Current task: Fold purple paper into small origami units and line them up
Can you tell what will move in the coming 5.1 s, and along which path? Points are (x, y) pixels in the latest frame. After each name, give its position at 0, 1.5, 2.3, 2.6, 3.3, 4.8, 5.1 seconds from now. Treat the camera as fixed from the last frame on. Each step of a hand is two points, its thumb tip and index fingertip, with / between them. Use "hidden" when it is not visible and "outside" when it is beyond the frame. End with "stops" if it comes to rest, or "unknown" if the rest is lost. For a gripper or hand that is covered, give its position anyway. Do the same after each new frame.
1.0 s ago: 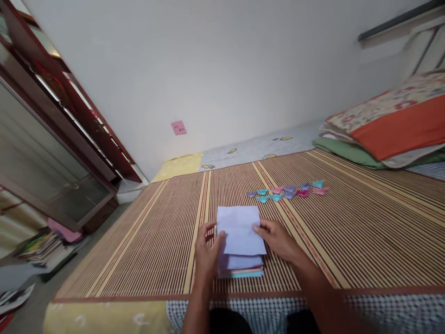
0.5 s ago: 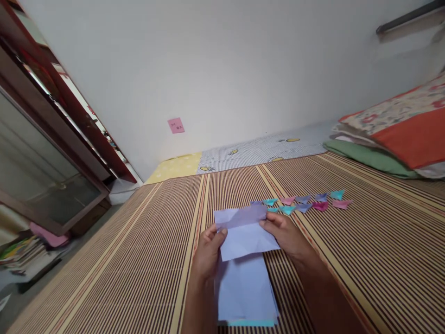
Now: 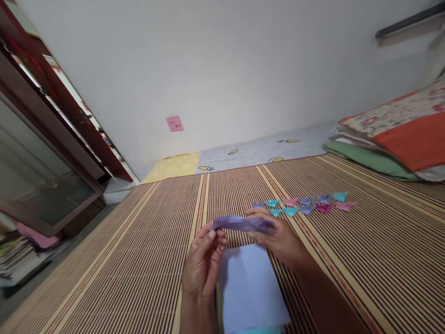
lavender origami paper sheet: (243, 224) (240, 221) (239, 231) (242, 234) (242, 221) (228, 218) (227, 218)
left hand: (217, 232)/(214, 226) (236, 232)/(226, 222) (235, 232)/(234, 233) (235, 229)/(236, 239) (242, 235)/(242, 241) (227, 227)/(232, 227) (234, 227)/(234, 225)
right hand: (246, 233)/(246, 224) (249, 229)/(246, 232) (246, 232)/(254, 239) (245, 229)/(248, 230) (258, 219)/(258, 222) (250, 226)/(251, 235) (250, 227)/(255, 237)

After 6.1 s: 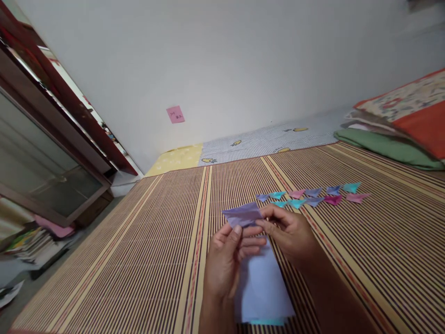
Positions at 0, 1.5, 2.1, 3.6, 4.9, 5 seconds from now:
lavender origami paper sheet: (242, 215) (239, 214) (241, 221) (238, 238) (231, 226) (231, 227)
left hand: (247, 223)/(250, 223) (235, 223)/(234, 218) (246, 227)/(245, 222) (243, 236)/(247, 236) (236, 225)/(225, 209) (235, 227)/(227, 212)
right hand: (257, 219)/(255, 219) (259, 220)/(265, 229) (257, 221)/(257, 214) unknown

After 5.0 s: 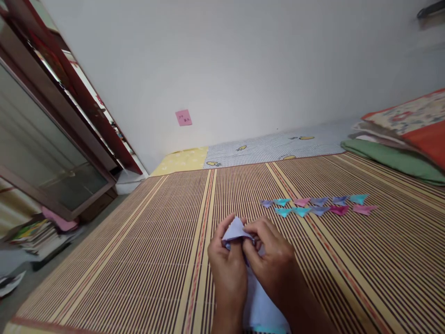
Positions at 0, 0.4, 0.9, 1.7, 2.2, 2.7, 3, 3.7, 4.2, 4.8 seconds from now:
lavender origami paper sheet: (236, 230) (246, 238) (249, 235) (248, 237) (251, 231) (245, 231) (244, 234) (245, 234) (242, 235) (242, 238)
left hand: (240, 230)/(233, 215) (239, 234)/(242, 223) (250, 252)/(243, 217) (237, 229)/(238, 224) (240, 236)/(227, 207) (235, 236)/(244, 219) (238, 240)/(243, 222) (244, 241)/(250, 223) (238, 230)/(244, 226) (242, 231)/(242, 240)
right hand: (253, 234)/(245, 236) (260, 229)/(249, 229) (256, 222)/(258, 229) (260, 231)/(266, 246) (266, 220)/(272, 239) (262, 224)/(253, 220) (259, 229)/(254, 224) (259, 224)/(258, 229) (255, 227)/(256, 234) (248, 228)/(254, 240)

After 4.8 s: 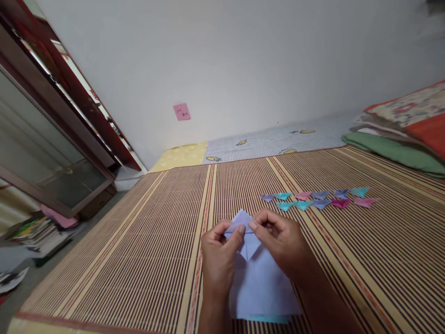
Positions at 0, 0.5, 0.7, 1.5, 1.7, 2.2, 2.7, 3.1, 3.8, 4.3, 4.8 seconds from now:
lavender origami paper sheet: (245, 232) (248, 234) (250, 236) (251, 236) (252, 238) (263, 237) (250, 235) (252, 235) (242, 215) (243, 224) (238, 219)
left hand: (245, 225)/(244, 234) (249, 225)/(238, 218) (253, 228)/(247, 232) (254, 230)/(251, 237) (257, 233)/(253, 241) (249, 226)/(253, 255) (249, 228)/(245, 240) (247, 226)/(245, 234) (233, 220)/(225, 221) (245, 227)/(236, 211) (240, 225)/(237, 225)
right hand: (251, 221)/(257, 233) (252, 222)/(257, 234) (252, 224)/(257, 236) (251, 223)/(250, 231) (251, 224)/(251, 234) (262, 215)/(264, 227) (257, 219)/(264, 232) (249, 227)/(257, 237) (243, 225)/(243, 217) (261, 220)/(248, 223) (249, 221)/(251, 227)

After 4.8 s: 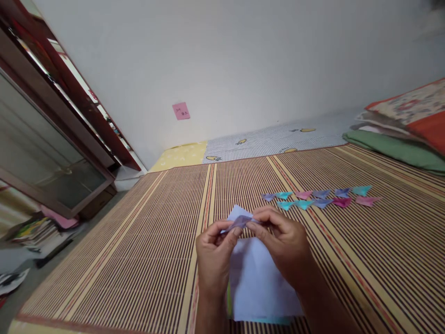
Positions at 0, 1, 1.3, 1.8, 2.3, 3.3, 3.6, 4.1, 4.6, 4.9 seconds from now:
lavender origami paper sheet: (239, 220) (243, 223) (238, 224) (237, 226) (246, 232) (250, 231) (235, 225) (239, 222) (242, 222) (244, 220)
left hand: (241, 226)/(238, 226) (243, 222)/(235, 218) (244, 224)/(235, 219) (237, 222)/(236, 228) (253, 228)/(251, 234) (257, 232)/(254, 240) (235, 224)/(234, 232) (237, 223)/(236, 221) (238, 221)/(229, 221) (238, 228)/(244, 220)
right hand: (250, 221)/(252, 228) (251, 221)/(256, 232) (250, 224)/(256, 235) (250, 221)/(255, 227) (247, 224)/(246, 227) (254, 220)/(254, 228) (259, 222)/(264, 232) (243, 229)/(242, 232) (245, 226)/(245, 232) (248, 225)/(245, 229)

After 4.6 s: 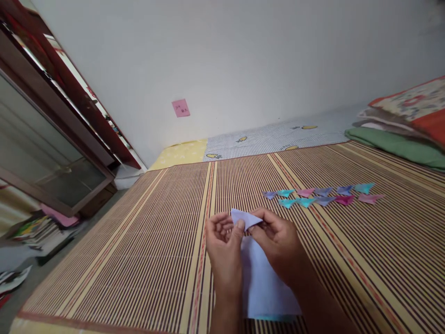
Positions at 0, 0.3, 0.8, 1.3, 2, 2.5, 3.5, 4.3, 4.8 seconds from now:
lavender origami paper sheet: (244, 220) (246, 218) (242, 222) (248, 225) (246, 226) (244, 226) (237, 223) stops
left hand: (240, 220)/(230, 219) (240, 226)/(246, 218) (238, 228)/(245, 213) (238, 230)/(243, 218) (239, 228)/(240, 222) (240, 231)/(243, 225) (235, 226)/(236, 223) (235, 224)/(237, 222) (234, 222)/(233, 215)
right hand: (247, 224)/(247, 230) (250, 223)/(247, 228) (252, 226)/(248, 230) (262, 223)/(251, 224) (257, 228)/(248, 227) (255, 228)/(251, 229) (251, 224)/(248, 227) stops

